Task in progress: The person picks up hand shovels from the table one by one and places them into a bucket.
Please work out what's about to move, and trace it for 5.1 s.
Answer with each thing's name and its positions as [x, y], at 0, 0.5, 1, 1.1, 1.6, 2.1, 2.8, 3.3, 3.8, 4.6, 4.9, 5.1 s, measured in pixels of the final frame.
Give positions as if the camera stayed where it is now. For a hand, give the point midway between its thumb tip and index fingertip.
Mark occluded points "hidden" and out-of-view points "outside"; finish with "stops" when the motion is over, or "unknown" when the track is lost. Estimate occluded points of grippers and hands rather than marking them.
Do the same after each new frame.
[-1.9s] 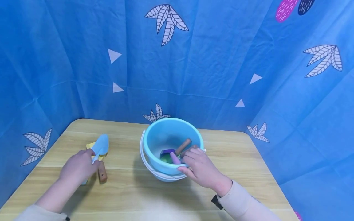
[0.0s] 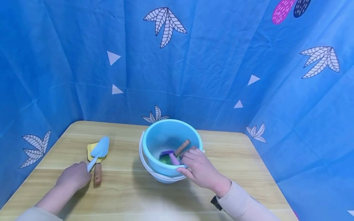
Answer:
light blue plastic shovel: [97, 157] [95, 157] [93, 154] [93, 154] [91, 152] [93, 151] [97, 155] [103, 156] [110, 150] [115, 136] [124, 130] [126, 128]
left hand: [82, 174] [80, 169] [76, 166] [75, 165] [77, 162] [79, 160] [88, 149] [98, 144] [106, 138] [112, 124] [120, 117] [122, 115]

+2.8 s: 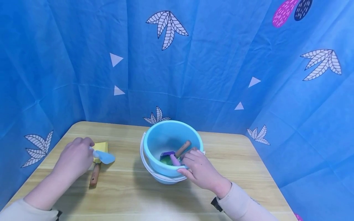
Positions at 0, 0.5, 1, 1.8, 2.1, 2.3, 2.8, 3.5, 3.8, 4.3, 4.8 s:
light blue plastic shovel: [97, 154] [103, 155] [110, 148] [116, 134] [125, 129] [127, 127] [130, 121] [145, 123] [150, 127] [153, 136] [154, 146]
left hand: [89, 148] [98, 144] [106, 137] [113, 123] [121, 116] [123, 114] [126, 109] [141, 113] [146, 118] [151, 127] [154, 135]

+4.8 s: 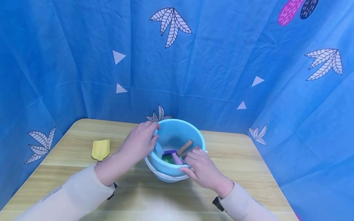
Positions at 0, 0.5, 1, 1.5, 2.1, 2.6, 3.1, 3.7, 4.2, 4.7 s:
light blue plastic shovel: [157, 145] [159, 148] [161, 149] [162, 149] [165, 152] [166, 155] [173, 163] stops
left hand: [157, 134] [159, 140] [161, 142] [164, 146] [169, 154] [170, 157] [170, 157] [166, 151] [151, 144] [126, 147]

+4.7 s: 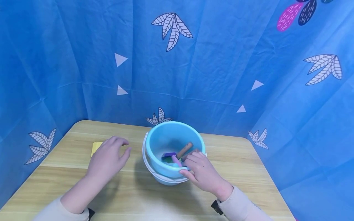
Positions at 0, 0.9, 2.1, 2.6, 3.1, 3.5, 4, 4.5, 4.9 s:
yellow shovel with wooden handle: [96, 149] [96, 149] [100, 160] [99, 157] [99, 157] [101, 154] [104, 148] [105, 146] [110, 146]
left hand: [126, 148] [96, 160] [96, 174] [92, 171] [89, 166] [87, 165] [89, 159] [93, 150] [95, 143]

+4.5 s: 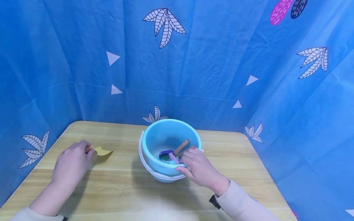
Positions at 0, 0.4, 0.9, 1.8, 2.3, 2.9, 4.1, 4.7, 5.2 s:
yellow shovel with wooden handle: [95, 152] [98, 152] [100, 152] [107, 140] [111, 134] [114, 126] [126, 115] [135, 117] [140, 118]
left hand: [88, 151] [90, 143] [95, 138] [103, 127] [108, 119] [109, 112] [120, 101] [129, 104] [135, 108]

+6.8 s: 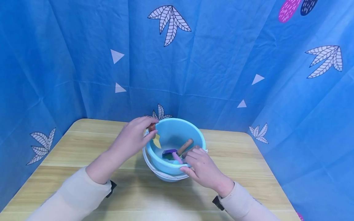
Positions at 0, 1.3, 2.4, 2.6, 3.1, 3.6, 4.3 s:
yellow shovel with wooden handle: [154, 136] [160, 142] [168, 144] [169, 147] [171, 151] [171, 152] hidden
left hand: [155, 129] [164, 135] [172, 144] [174, 150] [175, 156] [176, 158] [174, 156]

